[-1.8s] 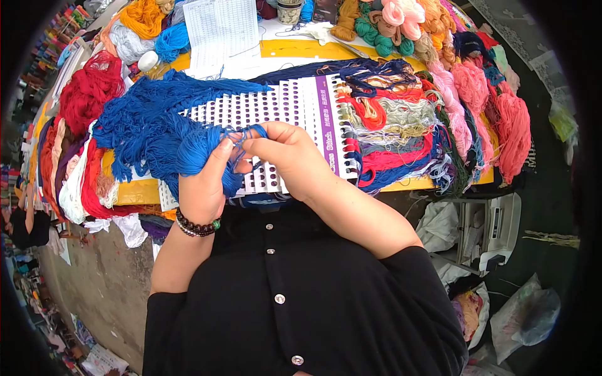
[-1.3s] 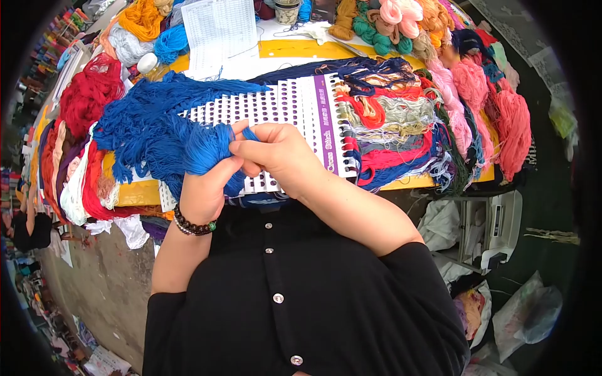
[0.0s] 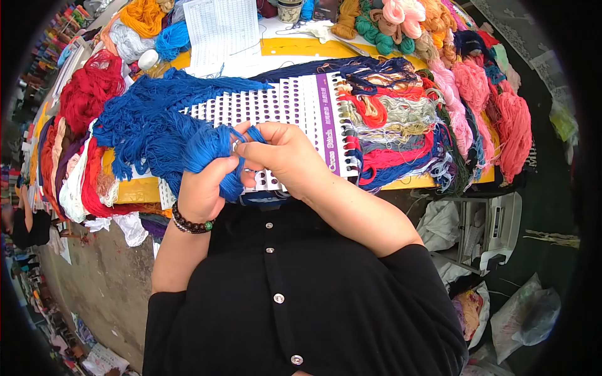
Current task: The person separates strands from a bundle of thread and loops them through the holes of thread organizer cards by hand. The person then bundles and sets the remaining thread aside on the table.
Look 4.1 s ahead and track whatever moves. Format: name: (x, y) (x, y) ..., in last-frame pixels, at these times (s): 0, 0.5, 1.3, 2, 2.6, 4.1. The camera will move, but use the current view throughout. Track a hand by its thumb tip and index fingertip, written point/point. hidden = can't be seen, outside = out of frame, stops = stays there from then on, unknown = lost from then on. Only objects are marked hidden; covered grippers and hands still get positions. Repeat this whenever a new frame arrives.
blue thread bundle: (196, 150) (187, 149) (149, 169) (202, 98) (210, 92) (219, 106)
small bunch of blue strands: hidden (255, 128) (425, 159) (368, 139) (371, 140) (282, 85)
white and purple thread organizer cards: (277, 116) (277, 116) (277, 116) (288, 133) (292, 135) (287, 142)
left hand: (235, 162)/(248, 131) (221, 154)/(233, 132) (69, 169)/(66, 163) (273, 71)/(277, 74) (283, 84)/(281, 78) (231, 64)/(239, 66)
right hand: (241, 151)/(238, 152) (256, 134)/(254, 132) (527, 115)/(524, 115) (292, 78)/(292, 88) (291, 81)/(291, 93) (298, 85)/(293, 87)

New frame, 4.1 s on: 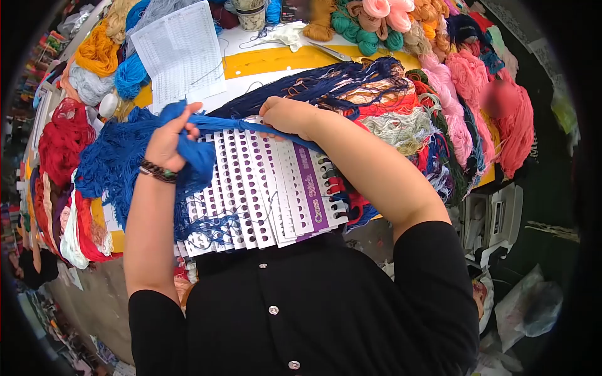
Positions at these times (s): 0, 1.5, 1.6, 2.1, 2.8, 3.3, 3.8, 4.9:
blue thread bundle: (183, 160) (167, 245) (167, 247) (172, 246) (170, 245) (169, 241) (174, 244) (169, 242)
small bunch of blue strands: (246, 126) (184, 161) stops
small bunch of blue strands: hidden hidden hidden hidden (217, 230) (220, 223) (221, 228) (223, 216)
white and purple thread organizer cards: (262, 188) (245, 189) stops
left hand: (186, 109)/(197, 106) (203, 246)/(213, 218) (202, 246)/(211, 221) (211, 250)/(216, 208) (209, 241)/(214, 210) (206, 241)/(212, 208) (214, 240)/(217, 209) (198, 240)/(205, 211)
right hand: (265, 119)/(261, 120) (221, 239)/(218, 241) (222, 241)/(216, 240) (216, 241)/(215, 245) (225, 237)/(213, 235) (227, 234)/(212, 230) (220, 240)/(211, 235) (230, 222)/(226, 222)

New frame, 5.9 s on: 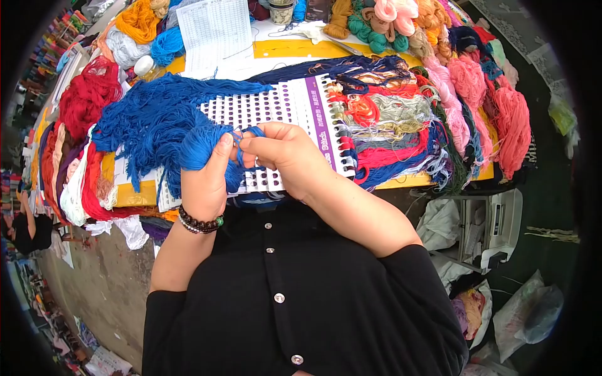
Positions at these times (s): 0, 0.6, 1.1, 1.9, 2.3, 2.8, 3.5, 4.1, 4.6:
left hand: (226, 138)/(234, 135) (229, 142)/(232, 134) (231, 145)/(239, 140) (239, 160)/(247, 127) (231, 155)/(242, 127) (222, 155)/(233, 133) (230, 157)/(242, 134) (231, 152)/(242, 136) (227, 143)/(235, 137)
right hand: (245, 143)/(244, 147) (246, 144)/(244, 145) (245, 144)/(243, 150) (242, 148)/(242, 154) (243, 147)/(241, 149) (256, 127)/(250, 134) (246, 144)/(238, 141) (247, 143)/(240, 146) (242, 146)/(240, 150)

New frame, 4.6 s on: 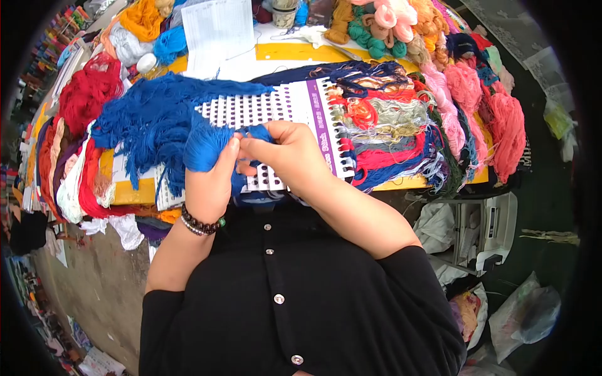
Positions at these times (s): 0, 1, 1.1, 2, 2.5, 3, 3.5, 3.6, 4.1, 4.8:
blue thread bundle: (198, 147) (148, 175) (156, 160) (211, 95) (217, 92) (224, 91) (222, 83) (222, 87) (226, 89) (223, 109)
small bunch of blue strands: (258, 133) (428, 148) (429, 139) (398, 110) (399, 111) (393, 110) (318, 97) (311, 96) (287, 90) (263, 91)
white and purple thread organizer cards: (273, 118) (273, 118) (273, 118) (293, 137) (292, 141) (291, 141) (294, 138) (292, 140) (292, 140) (286, 149)
left hand: (232, 140)/(240, 134) (58, 166)/(60, 159) (87, 127)/(94, 112) (286, 83)/(283, 80) (283, 88)/(282, 82) (273, 82)/(271, 76) (288, 83)/(289, 70) (292, 86)/(295, 77) (276, 80)/(282, 76) (232, 65)/(239, 64)
right hand: (248, 143)/(245, 147) (511, 103)/(509, 105) (465, 62)/(461, 62) (293, 82)/(294, 91) (288, 80)/(293, 95) (294, 82)/(294, 88) (303, 78)/(297, 78) (304, 81)/(299, 81) (292, 83)/(294, 91) (298, 95)/(293, 94)

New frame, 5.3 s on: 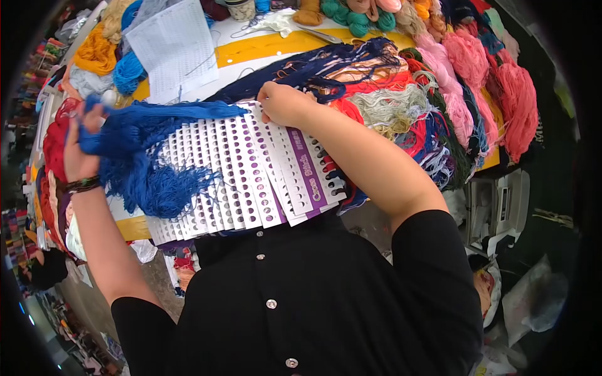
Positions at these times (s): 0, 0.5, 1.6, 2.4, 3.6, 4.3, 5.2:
blue thread bundle: (141, 169) (160, 204) (164, 220) (159, 223) (160, 222) (165, 218) (158, 219)
white and purple thread organizer cards: (249, 169) (245, 142) stops
left hand: (75, 121)/(87, 102) (197, 208)/(201, 170) (208, 226)/(203, 183) (196, 218)/(202, 186) (195, 224)/(197, 184) (205, 221)/(205, 185) (183, 208)/(197, 194)
right hand: (268, 103)/(266, 103) (201, 200)/(200, 204) (200, 216)/(199, 217) (201, 221)/(198, 223) (203, 207)/(212, 216) (202, 221)/(206, 225) (203, 219)/(199, 214)

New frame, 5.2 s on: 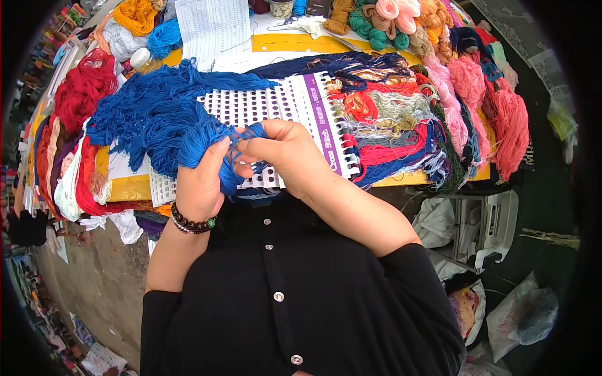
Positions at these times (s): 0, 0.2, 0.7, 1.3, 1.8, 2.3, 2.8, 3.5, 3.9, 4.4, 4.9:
blue thread bundle: (193, 144) (192, 145) (194, 146) (160, 143) (151, 163) (192, 94) (207, 80) stops
small bunch of blue strands: (252, 132) (253, 131) (249, 134) (372, 79) (424, 145) (407, 114) (410, 109) (405, 110) (402, 108) (405, 108) (402, 112)
white and purple thread organizer cards: (272, 114) (272, 114) (272, 114) (272, 114) (272, 114) (278, 139) (285, 139) stops
left hand: (222, 139)/(237, 131) (219, 141)/(234, 130) (234, 153)/(242, 127) (97, 127)/(99, 110) (70, 168)/(72, 166) (277, 72)/(284, 78) (292, 81)/(287, 72) (293, 75)/(288, 70) (293, 80)/(287, 71) stops
right hand: (244, 147)/(239, 144) (246, 142)/(241, 143) (241, 147)/(240, 152) (496, 74)/(490, 65) (522, 125)/(521, 126) (296, 75)/(298, 79) (306, 75)/(305, 84) (300, 75)/(299, 86) (296, 78)/(300, 90) (302, 77)/(303, 88) (294, 86)/(298, 92)

